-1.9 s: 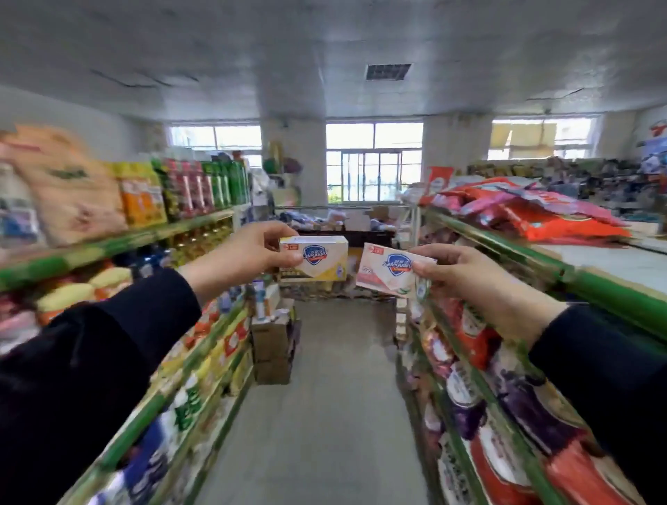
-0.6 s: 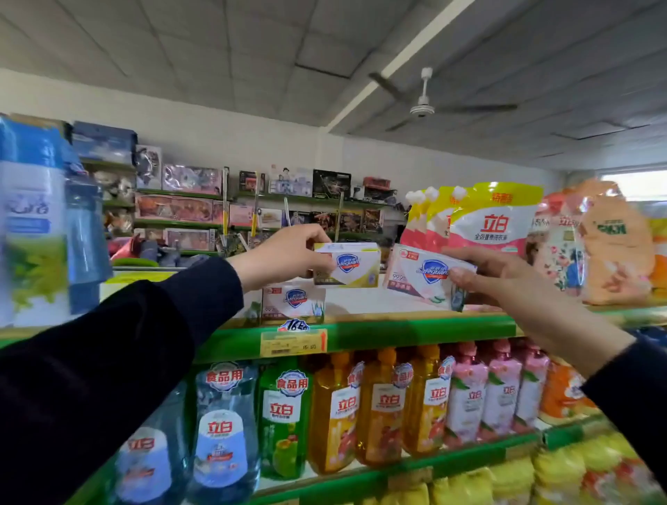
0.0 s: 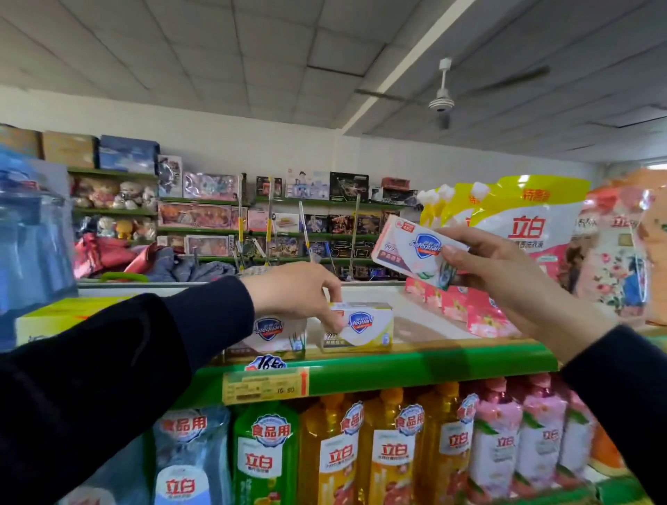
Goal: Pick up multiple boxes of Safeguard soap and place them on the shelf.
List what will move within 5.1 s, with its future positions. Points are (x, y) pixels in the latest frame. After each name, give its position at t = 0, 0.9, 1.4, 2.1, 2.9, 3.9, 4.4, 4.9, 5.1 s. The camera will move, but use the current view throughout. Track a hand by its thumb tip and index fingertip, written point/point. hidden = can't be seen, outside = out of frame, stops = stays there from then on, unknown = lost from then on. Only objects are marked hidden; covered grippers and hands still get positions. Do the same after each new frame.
yellow and white Safeguard soap box: (356, 327) (340, 329) (340, 329) (340, 329) (340, 329) hidden hidden hidden hidden
pink and white Safeguard soap box: (418, 252) (272, 277) (264, 300) (263, 303) hidden hidden hidden hidden hidden
left hand: (352, 324)/(338, 309) (263, 264)/(259, 266) (252, 295)/(245, 299) (269, 254)/(277, 248) outside unknown
right hand: (443, 249)/(433, 235) (296, 268)/(288, 258) (290, 292)/(277, 288) (302, 258)/(291, 248) outside unknown

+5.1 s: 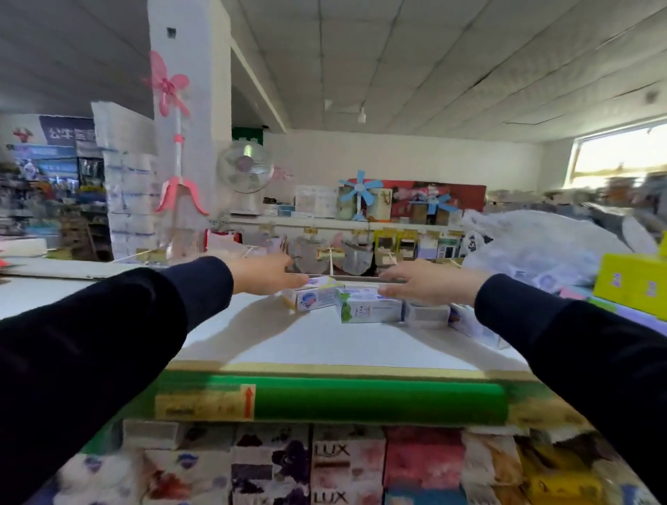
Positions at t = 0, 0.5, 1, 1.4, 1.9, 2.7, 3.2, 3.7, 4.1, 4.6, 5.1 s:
yellow and white Safeguard soap box: (313, 296) (286, 296) (242, 298) (244, 305) (217, 299) hidden hidden hidden hidden hidden hidden
green and white Safeguard soap box: (371, 306) (333, 315) (310, 307) (327, 306) (306, 297) outside hidden hidden hidden hidden hidden
left hand: (309, 275)/(288, 272) (285, 289)/(272, 290) (236, 299)/(235, 280) (228, 309)/(234, 280) (209, 296)/(209, 287) unknown
right hand: (375, 287)/(380, 276) (340, 321)/(334, 290) (321, 262)/(321, 283) (338, 305)/(328, 291) (322, 292)/(309, 287) outside unknown

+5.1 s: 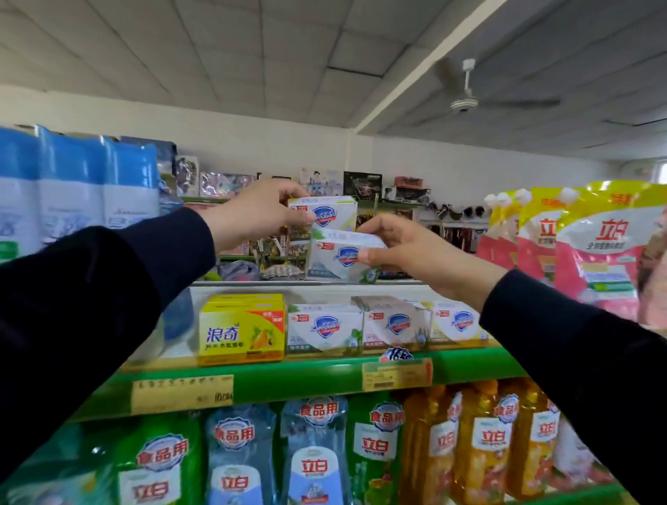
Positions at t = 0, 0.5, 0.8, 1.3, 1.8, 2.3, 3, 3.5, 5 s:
yellow and white Safeguard soap box: (323, 217) (326, 219) (335, 227) (391, 234) (448, 287) (442, 300) hidden hidden hidden
green and white Safeguard soap box: (344, 257) (316, 293) (319, 302) (315, 301) hidden hidden hidden hidden hidden
left hand: (315, 218)/(314, 209) (321, 219)/(317, 207) (329, 226)/(327, 216) (386, 231)/(382, 224) (438, 277)/(433, 281) (423, 287)/(410, 297) (638, 298)/(617, 264) outside unknown
right hand: (358, 257)/(358, 241) (325, 293)/(328, 282) (328, 294)/(323, 296) (424, 217)/(421, 219) (467, 266)/(452, 269) (473, 267)/(446, 292) (655, 314)/(642, 295) unknown

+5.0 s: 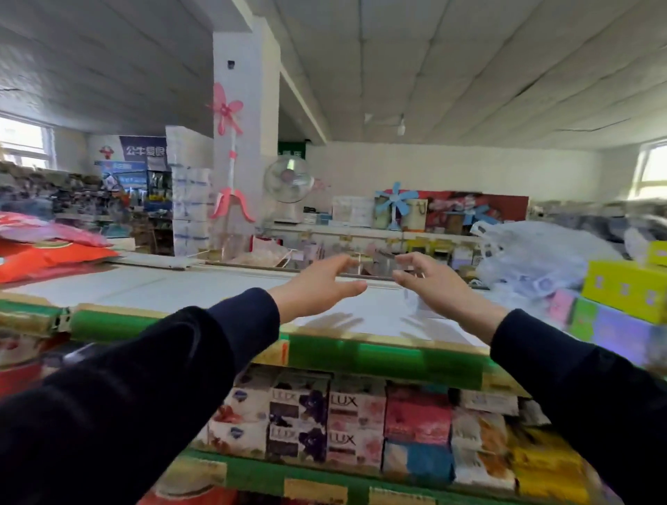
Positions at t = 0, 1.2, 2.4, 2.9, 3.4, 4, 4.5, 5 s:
pink and white Safeguard soap box: (419, 304) (308, 309) (293, 301) (270, 282) outside hidden hidden hidden
light green and white Safeguard soap box: hidden (370, 305) (367, 300) (345, 274) (125, 310) hidden hidden hidden
left hand: (367, 282)/(358, 260) (324, 289)/(313, 284) (278, 296)/(278, 280) (252, 276)/(249, 268) outside unknown
right hand: (390, 270)/(393, 258) (363, 268)/(360, 267) (383, 285)/(375, 275) (371, 266)/(361, 265) (182, 293)/(158, 291) unknown

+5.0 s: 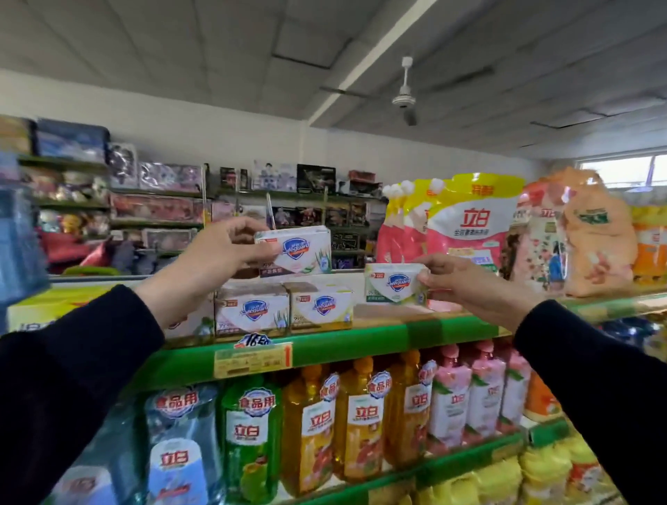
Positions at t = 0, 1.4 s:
pink and white Safeguard soap box: (293, 251) (247, 245)
light green and white Safeguard soap box: (396, 284) (369, 302)
left hand: (286, 246)/(276, 235) (234, 240)/(229, 231)
right hand: (418, 276)/(410, 271) (268, 225)/(257, 223)

